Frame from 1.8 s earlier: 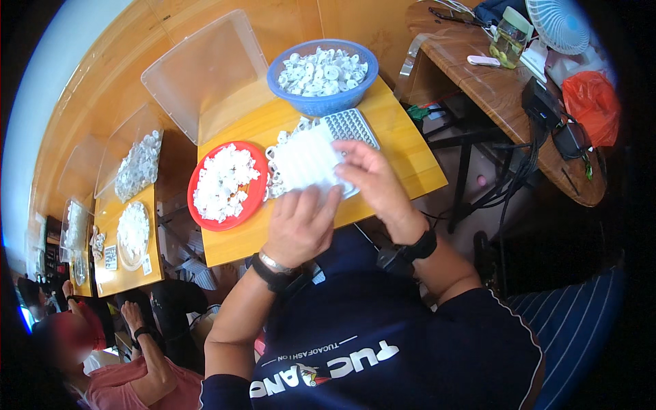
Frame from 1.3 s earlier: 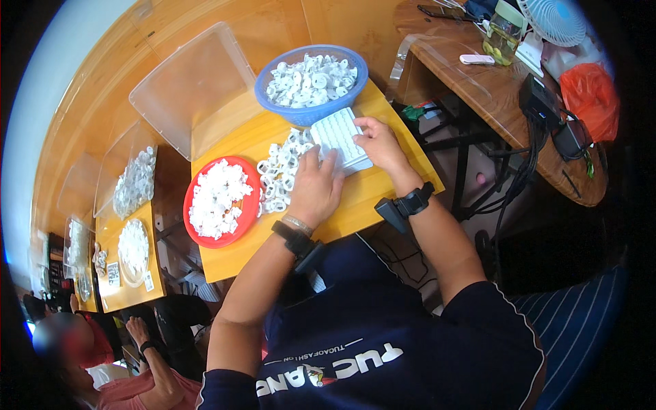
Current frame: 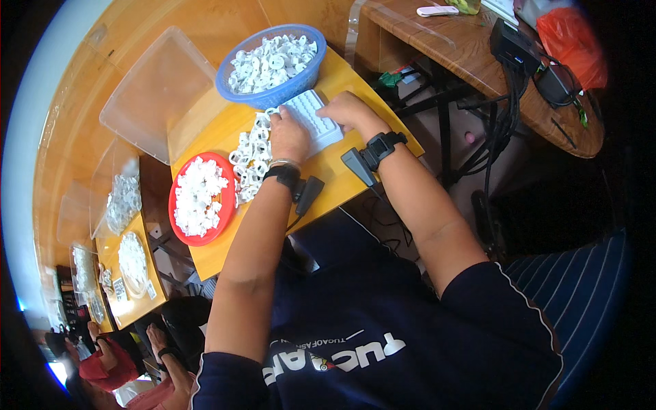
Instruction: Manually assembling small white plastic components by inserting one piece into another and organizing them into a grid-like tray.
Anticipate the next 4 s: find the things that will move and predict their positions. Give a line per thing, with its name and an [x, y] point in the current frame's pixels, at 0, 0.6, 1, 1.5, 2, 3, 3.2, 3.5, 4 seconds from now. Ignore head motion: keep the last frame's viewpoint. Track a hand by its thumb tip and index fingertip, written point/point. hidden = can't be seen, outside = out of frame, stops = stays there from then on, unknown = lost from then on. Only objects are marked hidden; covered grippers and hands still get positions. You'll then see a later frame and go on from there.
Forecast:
left hand: [294, 120]/[279, 107] [297, 119]/[284, 107] [298, 121]/[284, 110] [296, 118]/[285, 107] [298, 119]/[285, 108] [293, 124]/[281, 111] [292, 125]/[282, 113] [291, 125]/[285, 118] [307, 130]/[302, 121]
right hand: [316, 116]/[328, 119] [312, 108]/[323, 110] [311, 107]/[319, 110] [311, 105]/[313, 110] [312, 104]/[313, 107] [301, 107]/[298, 108] [301, 114]/[299, 113] [304, 115]/[302, 115] [310, 112]/[313, 112]

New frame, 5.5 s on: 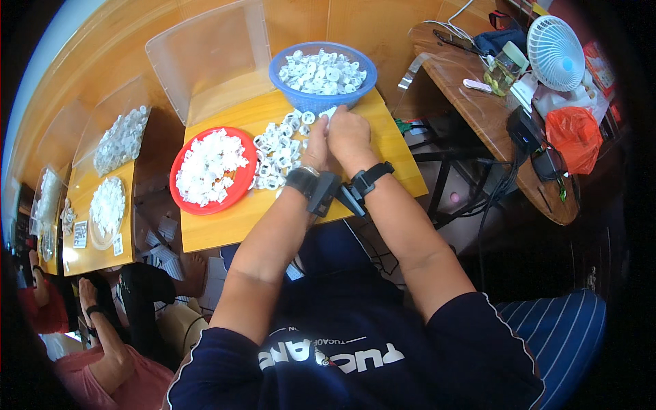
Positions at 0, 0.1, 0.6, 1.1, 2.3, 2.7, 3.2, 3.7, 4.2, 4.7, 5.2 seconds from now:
empty white grid tray: [328, 115] [328, 116] [345, 138] [344, 141] [327, 143] [326, 151] [330, 146] [328, 139] stops
stack of button battery trays: hidden hidden [357, 154] [355, 157] [345, 156] [334, 174] [337, 171] [333, 164] [331, 152] stops
left hand: [323, 114]/[347, 122] [319, 113]/[343, 125] [310, 118]/[326, 120] [310, 116]/[324, 124] [298, 140]/[297, 146] [304, 145]/[292, 132] [306, 146]/[298, 125] [309, 136]/[301, 127] [327, 162]/[334, 143] [313, 147]/[315, 131] [308, 139]/[306, 134]
right hand: [330, 131]/[344, 117] [329, 131]/[342, 117] [316, 136]/[324, 123] [315, 141]/[321, 131] [311, 163]/[314, 149] [361, 143]/[361, 137] [361, 140]/[363, 140] [359, 138]/[360, 136] [360, 140]/[362, 140] [356, 139]/[357, 135] [356, 142]/[351, 134]

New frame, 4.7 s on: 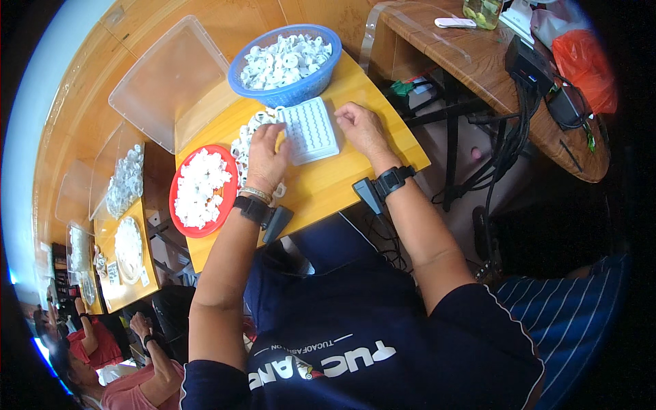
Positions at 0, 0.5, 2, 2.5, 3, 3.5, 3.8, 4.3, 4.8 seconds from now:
empty white grid tray: [309, 129] [306, 127] [195, 295] [224, 301] [255, 286] [258, 291] [267, 284] [269, 294] hidden
left hand: [290, 142]/[288, 125] [284, 134]/[285, 129] [189, 302]/[190, 295] [225, 305]/[230, 301] [257, 293]/[261, 289] [265, 301]/[268, 297] [271, 293]/[276, 289] [279, 309]/[279, 307] [251, 298]/[259, 297]
right hand: [338, 119]/[339, 115] [338, 124]/[332, 115] [312, 125]/[310, 119] [306, 119]/[307, 115] [284, 156]/[284, 156] [289, 136]/[289, 138] [313, 113]/[314, 112] [276, 158]/[277, 154] [288, 179]/[286, 173]

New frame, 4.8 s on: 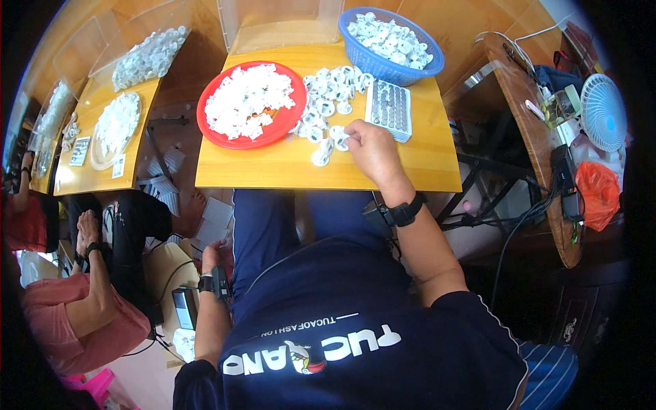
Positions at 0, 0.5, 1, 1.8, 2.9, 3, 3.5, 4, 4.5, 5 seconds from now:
round white plastic housing: [342, 142] [332, 164] [332, 193] [316, 192] [313, 194] [314, 194] [320, 205] [304, 194] [301, 195] [298, 194]
left hand: [220, 239]/[228, 241] [227, 186]/[245, 178] [314, 178]/[340, 177] [303, 191]/[319, 185] [296, 188]/[311, 187] [297, 189]/[310, 187] [311, 199]/[317, 199] [289, 191]/[301, 190] [285, 190]/[298, 192] [283, 190]/[296, 189]
right hand: [349, 139]/[349, 133] [344, 158]/[342, 152] [341, 183]/[337, 185] [393, 107]/[392, 107] [329, 191]/[333, 186] [328, 193]/[331, 188] [324, 203]/[329, 196] [382, 126]/[382, 121] [376, 124]/[377, 119] [380, 116]/[384, 118]

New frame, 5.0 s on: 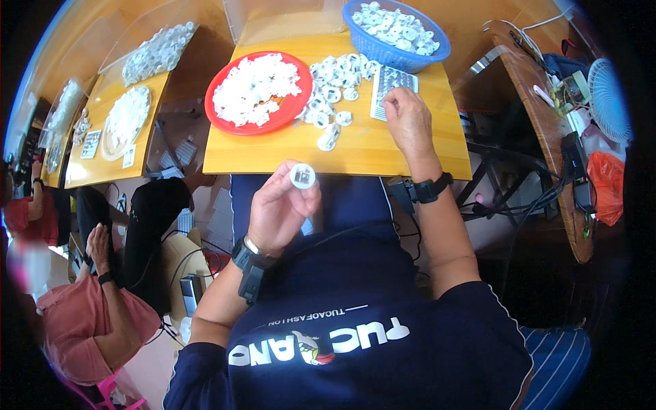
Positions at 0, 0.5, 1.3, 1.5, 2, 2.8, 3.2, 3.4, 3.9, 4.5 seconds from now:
round white plastic housing: [302, 176] [299, 177] [300, 180] [302, 176] [303, 178] [312, 185] [317, 191] [318, 190] [318, 190] [313, 184]
left hand: [286, 172]/[300, 172] [284, 177]/[298, 172] [284, 177]/[299, 175] [285, 173]/[301, 171] [285, 174]/[301, 173] [302, 180]/[310, 182] [311, 184]/[317, 188] [310, 183]/[317, 187] [309, 183]/[318, 186] [300, 174]/[313, 177]
right hand: [386, 101]/[389, 103] [408, 93]/[409, 92] [394, 87]/[393, 85] [399, 85]/[399, 85] [345, 146]/[349, 139] [325, 190]/[325, 185] [328, 188]/[328, 181] [326, 188]/[327, 180] [325, 185]/[330, 182] [317, 181]/[319, 175]

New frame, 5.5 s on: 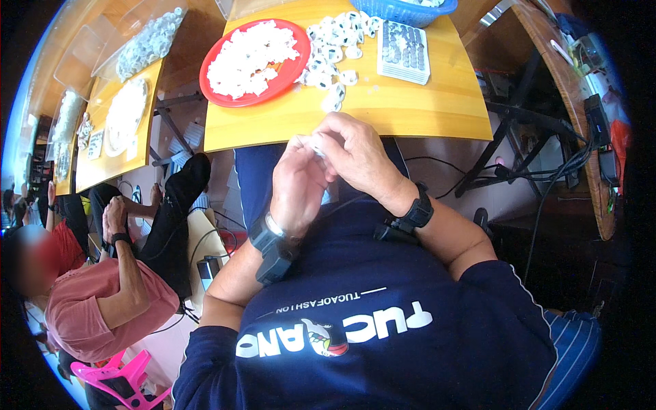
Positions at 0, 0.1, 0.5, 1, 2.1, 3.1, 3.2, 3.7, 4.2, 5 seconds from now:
round white plastic housing: [318, 150] [318, 151] [317, 146] [303, 140] [277, 137] [275, 148] [278, 149] [291, 158] [289, 145] [296, 147]
small white plastic cover: hidden hidden hidden hidden [273, 73] [293, 129] [294, 130] [294, 134] [303, 130] [310, 142]
left hand: [306, 143]/[322, 135] [306, 143]/[322, 136] [304, 141]/[320, 132] [289, 137]/[302, 129] [264, 137]/[274, 133] [255, 148]/[272, 141] [258, 149]/[277, 144] [273, 155]/[290, 150] [269, 145]/[286, 140] [277, 146]/[292, 140]
right hand: [315, 139]/[323, 141] [316, 139]/[323, 142] [315, 138]/[320, 141] [317, 151]/[317, 133] [278, 72]/[277, 70] [300, 133]/[296, 126] [306, 131]/[301, 127] [300, 135]/[301, 134] [310, 126]/[304, 120] [313, 134]/[302, 131]

